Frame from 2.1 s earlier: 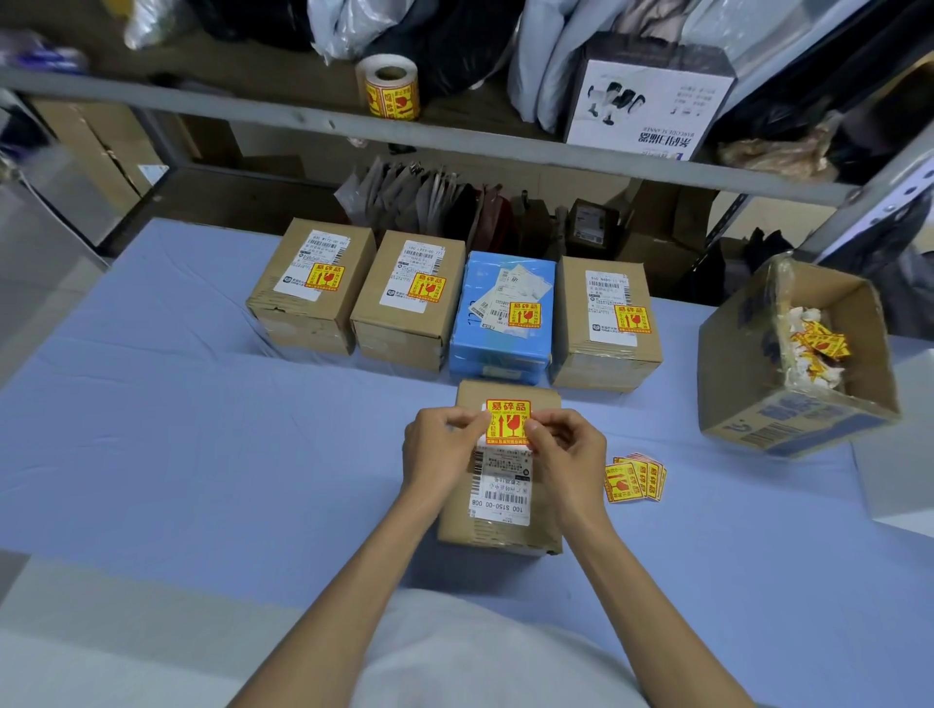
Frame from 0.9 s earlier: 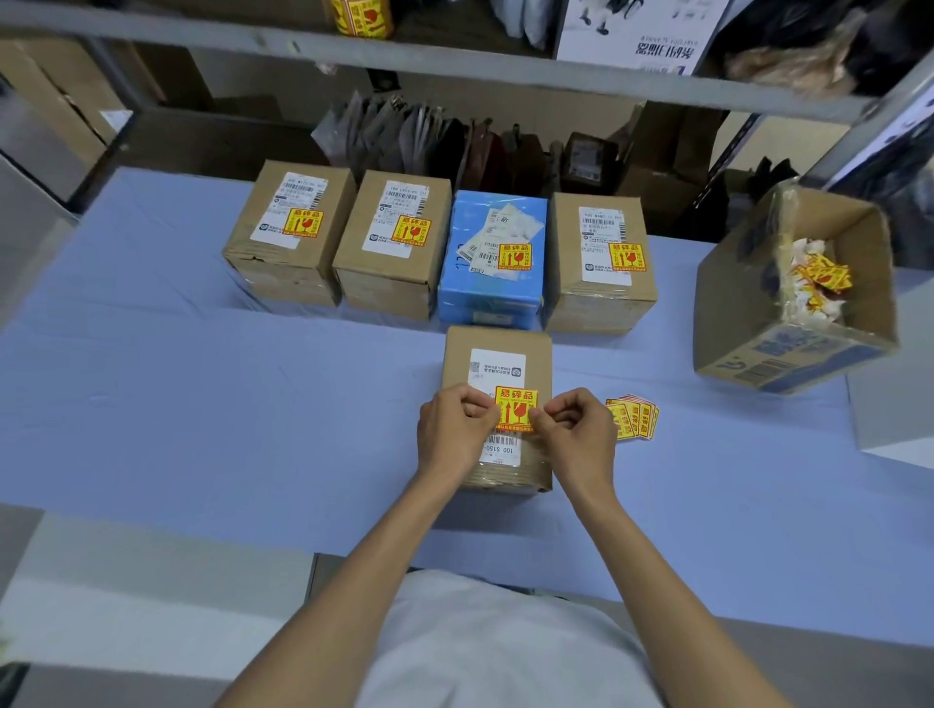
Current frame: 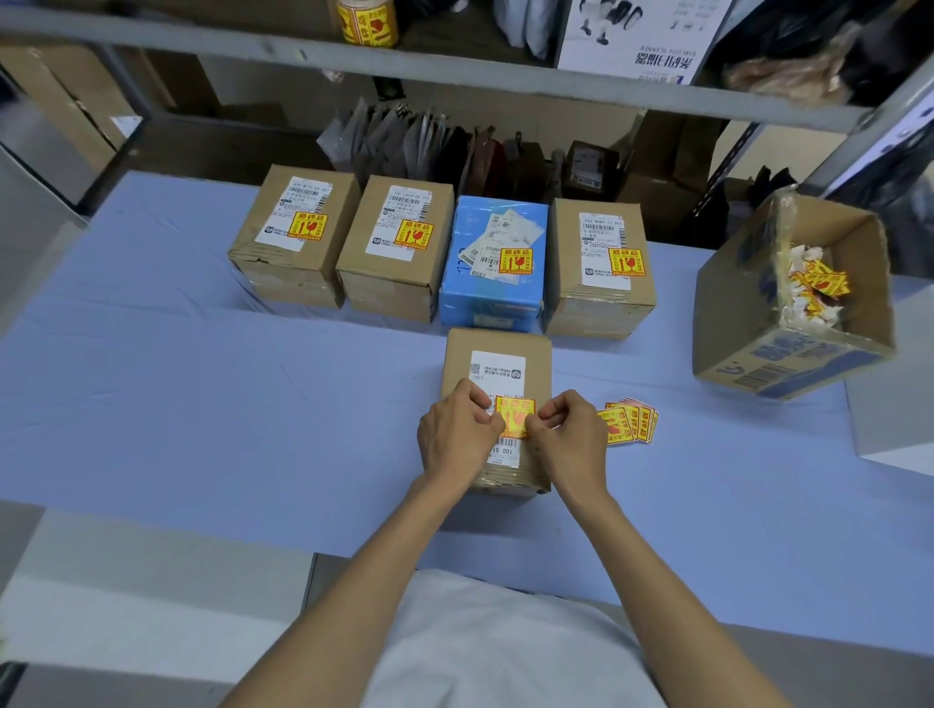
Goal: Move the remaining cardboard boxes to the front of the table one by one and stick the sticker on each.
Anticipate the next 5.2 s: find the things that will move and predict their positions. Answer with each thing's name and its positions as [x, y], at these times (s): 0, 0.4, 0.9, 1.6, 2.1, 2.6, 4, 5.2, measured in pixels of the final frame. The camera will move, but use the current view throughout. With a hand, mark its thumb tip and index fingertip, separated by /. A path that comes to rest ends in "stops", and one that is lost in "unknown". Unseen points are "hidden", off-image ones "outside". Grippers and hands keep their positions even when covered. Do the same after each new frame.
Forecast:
small white scrap of sticker backing: hidden hidden hidden hidden [532, 296] [564, 271] [575, 266] [605, 280]
left hand: [496, 412]/[484, 403] [510, 417]/[508, 399] [495, 415]/[493, 394] [487, 393]/[498, 381] [536, 296]/[534, 294] [567, 280]/[564, 269] [574, 268]/[572, 268] [605, 281]/[608, 277]
right hand: [534, 419]/[542, 418] [515, 415]/[516, 400] [534, 416]/[522, 401] [532, 400]/[538, 400] [533, 308]/[534, 296] [567, 284]/[562, 273] [573, 268]/[586, 263] [606, 275]/[600, 276]

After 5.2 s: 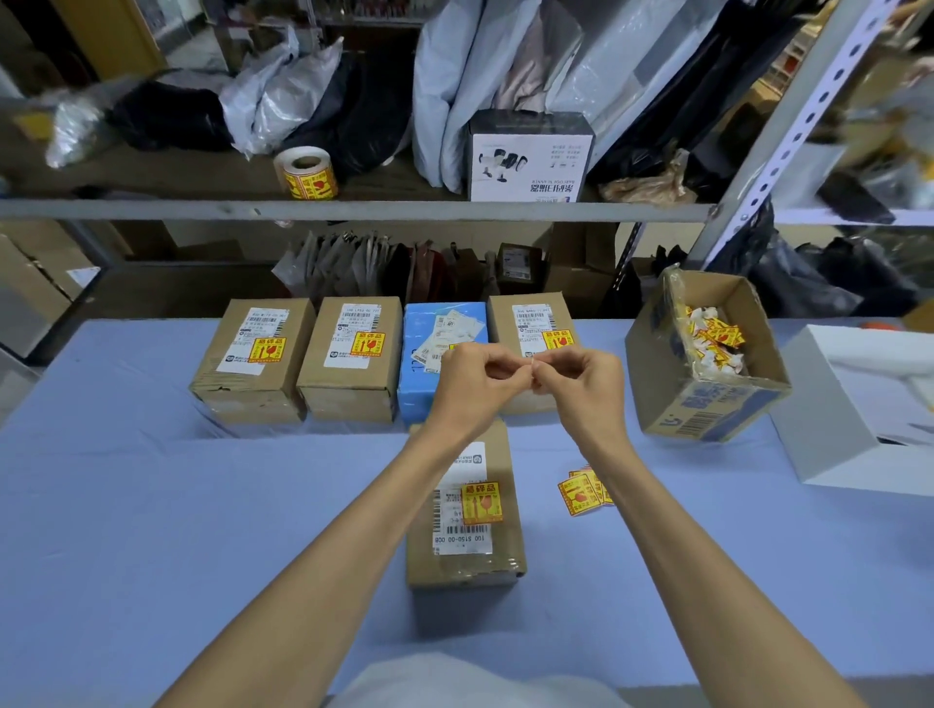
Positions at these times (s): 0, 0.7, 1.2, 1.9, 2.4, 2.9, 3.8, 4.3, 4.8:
brown cardboard box with white shipping label: [464, 505] [464, 505] [464, 505] [464, 500] [436, 517] [301, 524] [96, 401] [141, 357] [152, 358]
yellow and red fragile sticker: [482, 502] [482, 502] [481, 500] [481, 497] [456, 514] [316, 514] [108, 394] [147, 351] [158, 354]
left hand: [532, 367]/[535, 363] [706, 321]/[714, 318] [676, 319]/[669, 299] [458, 504]/[422, 463] [416, 530]/[382, 494] [254, 541]/[235, 514] [34, 403]/[21, 386] [93, 356]/[86, 340] [102, 361]/[91, 339]
right hand: [534, 362]/[528, 363] [743, 322]/[742, 315] [737, 308]/[721, 299] [495, 479]/[519, 453] [452, 525]/[478, 486] [306, 520]/[333, 479] [108, 394]/[132, 376] [135, 357]/[158, 343] [152, 361]/[176, 345]

